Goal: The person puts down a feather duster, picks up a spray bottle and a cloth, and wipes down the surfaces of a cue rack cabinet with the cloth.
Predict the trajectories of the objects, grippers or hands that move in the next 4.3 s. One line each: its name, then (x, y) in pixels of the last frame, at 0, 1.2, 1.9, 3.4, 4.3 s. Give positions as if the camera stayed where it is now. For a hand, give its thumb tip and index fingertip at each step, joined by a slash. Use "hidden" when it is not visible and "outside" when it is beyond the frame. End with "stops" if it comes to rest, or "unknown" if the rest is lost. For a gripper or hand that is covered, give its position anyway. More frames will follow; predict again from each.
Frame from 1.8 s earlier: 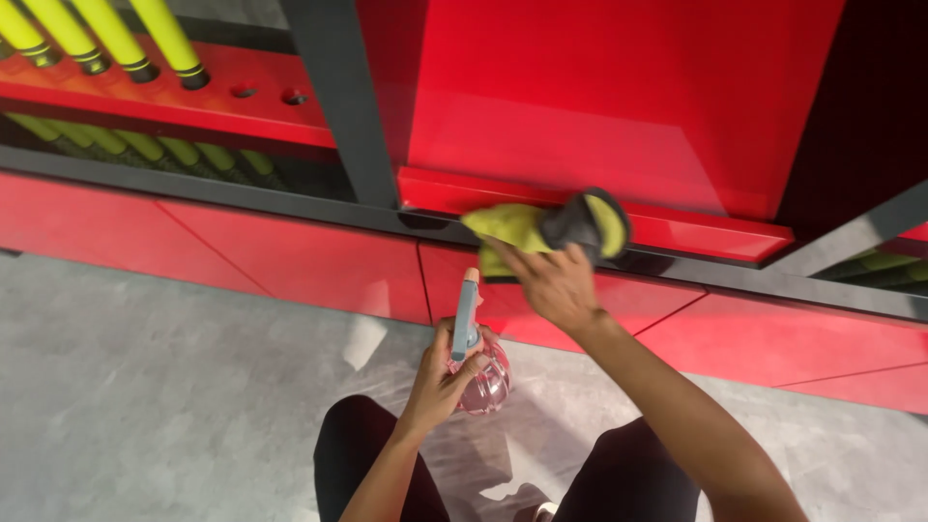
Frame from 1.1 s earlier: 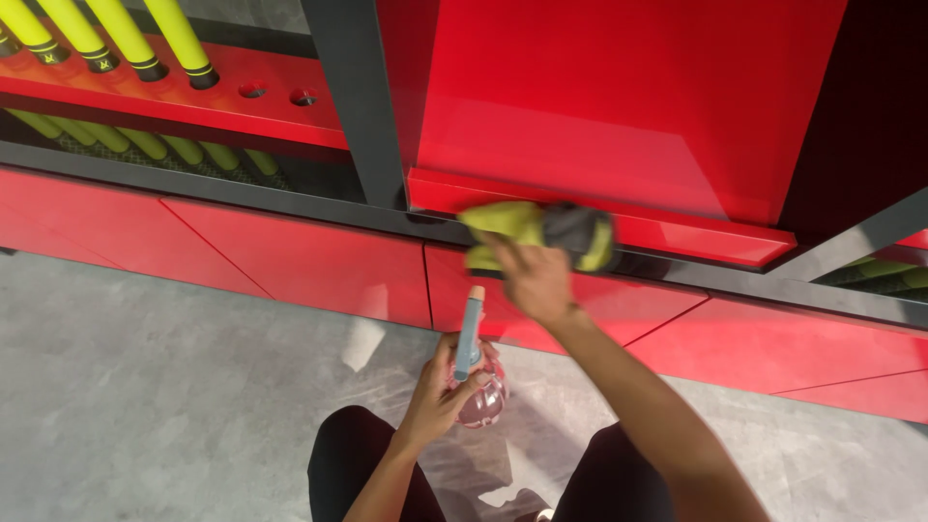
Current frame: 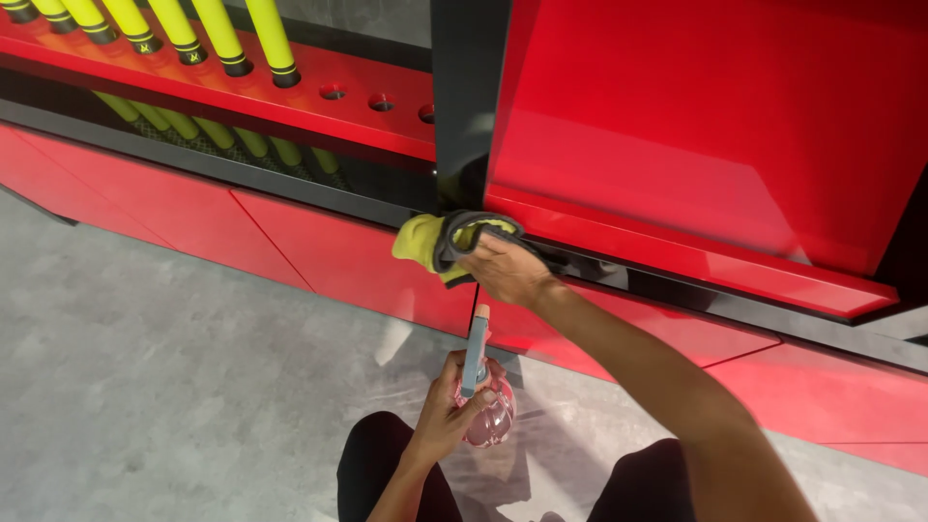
yellow and gray cloth: (455, 242) (542, 285) (495, 206) (491, 107) (339, 180)
pink spray bottle: (483, 396) (520, 412) (483, 405) (409, 429) (286, 410)
left hand: (495, 390)/(486, 357) (538, 410)/(529, 383) (498, 402)/(493, 371) (420, 422)/(411, 386) (298, 407)/(292, 374)
right hand: (499, 277)/(474, 249) (565, 311)/(560, 297) (500, 265)/(451, 237) (487, 172)/(451, 122) (326, 232)/(306, 177)

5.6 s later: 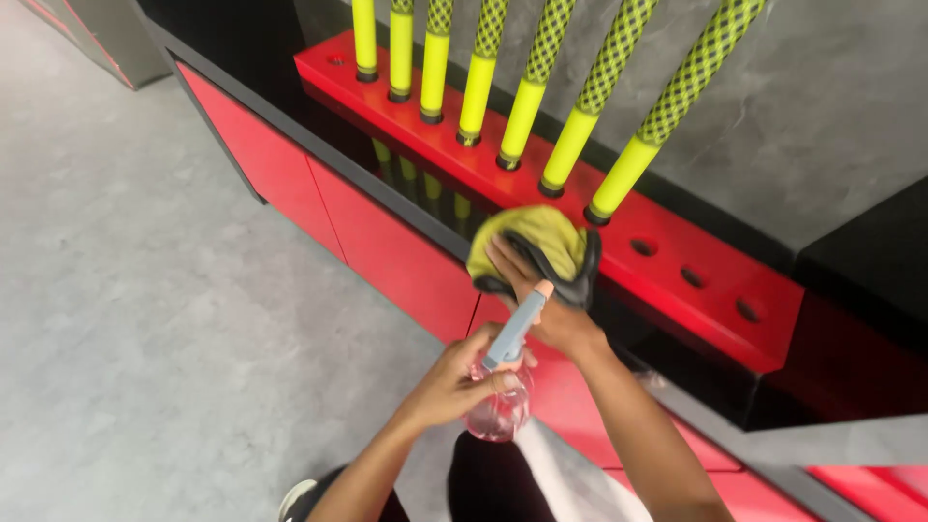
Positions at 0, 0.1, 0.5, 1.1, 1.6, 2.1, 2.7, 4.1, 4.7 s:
yellow and gray cloth: (536, 252) (541, 244) (637, 313) (628, 312) (685, 238) (689, 248) (696, 233) (688, 242) (649, 229)
pink spray bottle: (500, 384) (488, 387) (419, 352) (377, 339) (416, 371) (497, 381) (537, 369) (464, 343) (406, 341)
left hand: (521, 381)/(525, 342) (505, 380)/(512, 342) (433, 353)/(454, 320) (387, 343)/(412, 325) (431, 379)/(460, 351) (516, 389)/(532, 359) (552, 378)/(576, 340) (480, 349)/(497, 327) (408, 338)/(428, 304)
right hand: (506, 307)/(496, 251) (512, 295)/(499, 244) (581, 335)/(586, 278) (595, 310)/(606, 287) (629, 215)/(658, 203) (627, 240)/(659, 213) (705, 226)/(705, 211) (667, 190)/(710, 183) (616, 210)/(630, 183)

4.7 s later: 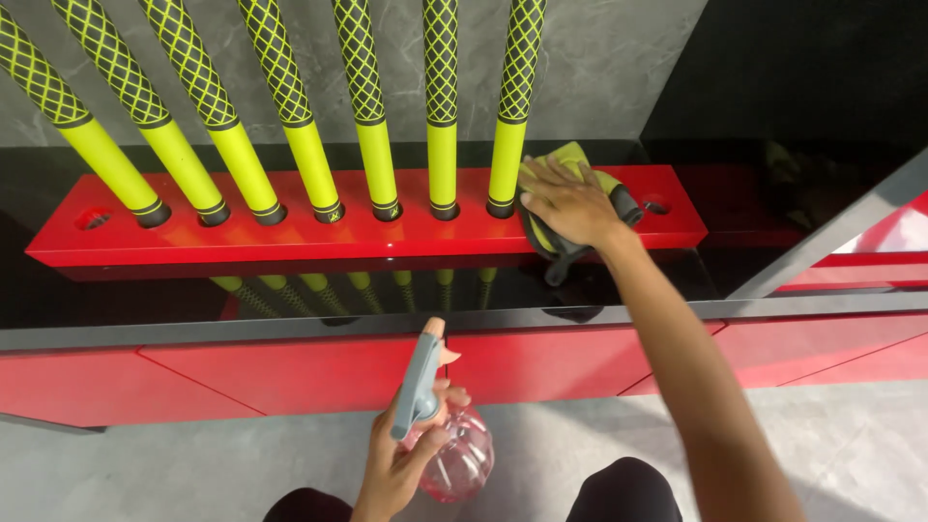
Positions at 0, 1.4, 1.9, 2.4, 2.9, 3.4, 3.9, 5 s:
yellow and gray cloth: (574, 200) (453, 241) (254, 207) (347, 213) (246, 220) (231, 212) (136, 187) (131, 200)
pink spray bottle: (447, 435) (383, 467) (311, 488) (301, 484) (291, 423) (379, 300) (420, 282) (433, 306)
left hand: (446, 431)/(443, 385) (395, 464)/(389, 420) (319, 480)/(313, 434) (308, 475)/(302, 436) (292, 403)/(276, 361) (335, 267)/(324, 235) (210, 203)/(175, 171) (176, 205)/(153, 164)
right hand: (539, 199)/(532, 170) (421, 253)/(412, 223) (219, 225)/(200, 196) (315, 231)/(290, 201) (243, 249)/(210, 220) (379, 335)/(372, 261) (422, 288)/(416, 245) (438, 307)/(433, 264)

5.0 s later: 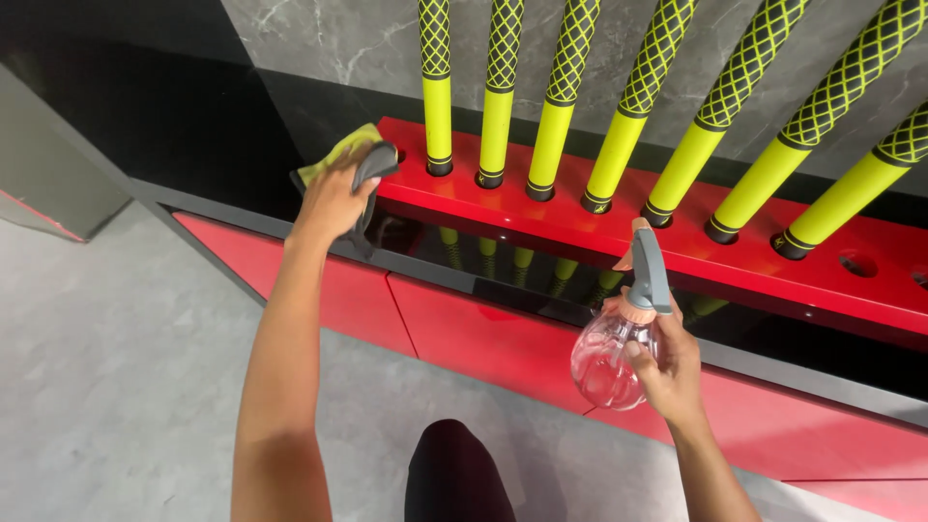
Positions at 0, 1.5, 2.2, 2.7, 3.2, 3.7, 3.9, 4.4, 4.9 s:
yellow and gray cloth: (345, 170) (516, 266) (880, 327) (882, 344) (419, 247) (668, 293) (800, 314) (521, 231) (268, 181)
pink spray bottle: (619, 341) (732, 429) outside (870, 513) (747, 442) (805, 469) (843, 482) (715, 372) (590, 348)
left hand: (377, 180)/(366, 138) (543, 309)/(547, 264) (871, 381)/(896, 338) (863, 397)/(912, 369) (465, 281)/(459, 236) (670, 343)/(694, 305) (803, 355)/(835, 319) (559, 273)/(558, 225) (316, 195)/(292, 168)
right hand: (626, 343)/(628, 295) (750, 417)/(738, 391) outside/(877, 499) outside/(894, 476) (790, 439)/(763, 414) (863, 475)/(828, 440) (907, 487)/(869, 453) (750, 364)/(725, 341) (603, 329)/(592, 308)

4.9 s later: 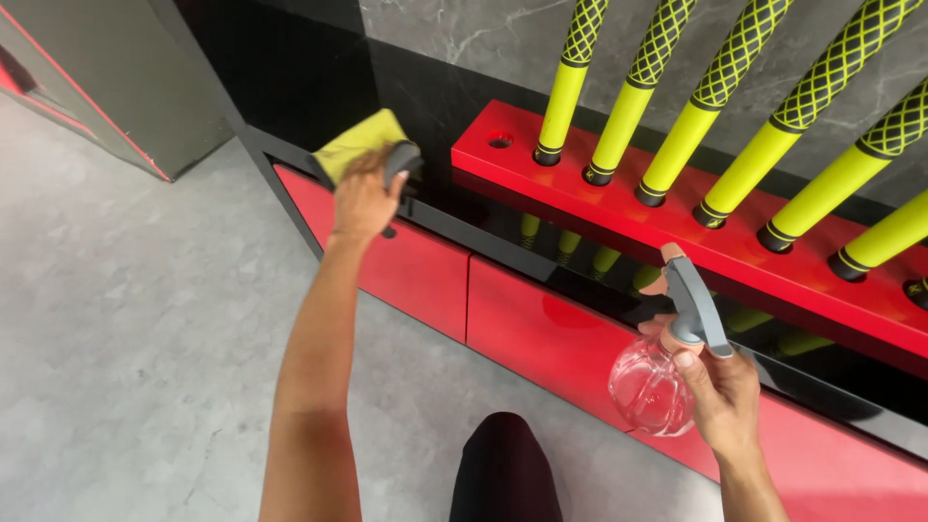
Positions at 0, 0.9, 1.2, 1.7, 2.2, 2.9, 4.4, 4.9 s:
yellow and gray cloth: (368, 154) (399, 164) (394, 162) (434, 86) (436, 77) (334, 70) (346, 94) (429, 168)
pink spray bottle: (663, 365) (641, 323) (636, 307) (518, 271) (483, 282) (498, 286) (541, 284) (552, 283)
left hand: (407, 175)/(391, 146) (435, 193)/(426, 163) (428, 190)/(419, 160) (452, 117)/(464, 93) (456, 104)/(469, 78) (358, 94)/(354, 69) (386, 123)/(372, 91) (431, 211)/(454, 185)
right hand: (681, 349)/(670, 327) (650, 304)/(629, 289) (658, 280)/(630, 270) (537, 248)/(529, 242) (503, 258)/(504, 255) (523, 260)/(521, 260) (560, 253)/(551, 248) (573, 249)/(564, 247)

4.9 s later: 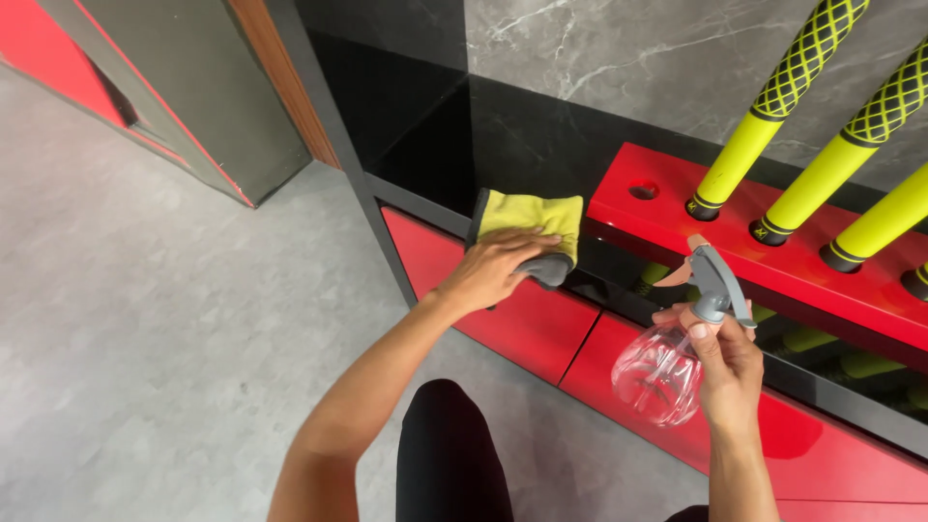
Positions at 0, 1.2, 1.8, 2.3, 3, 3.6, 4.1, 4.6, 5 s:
yellow and gray cloth: (528, 232) (468, 215) (426, 151) (367, 182) (380, 198) (499, 263) (720, 339) (475, 290) (380, 241)
pink spray bottle: (668, 355) (447, 326) (357, 375) (362, 353) (405, 388) (475, 399) (511, 416) (420, 390) (383, 398)
left hand: (525, 271)/(550, 245) (459, 342)/(443, 288) (365, 375)/(362, 346) (371, 354)/(368, 332) (415, 388)/(415, 365) (487, 405)/(490, 377) (520, 424)/(526, 399) (427, 395)/(428, 361) (390, 401)/(388, 373)
right hand: (695, 321)/(679, 315) (466, 267)/(466, 242) (397, 162)/(406, 141) (347, 210)/(348, 183) (372, 231)/(372, 190) (503, 298)/(501, 251) (716, 364)/(711, 346) (481, 308)/(465, 275) (383, 260)/(366, 230)

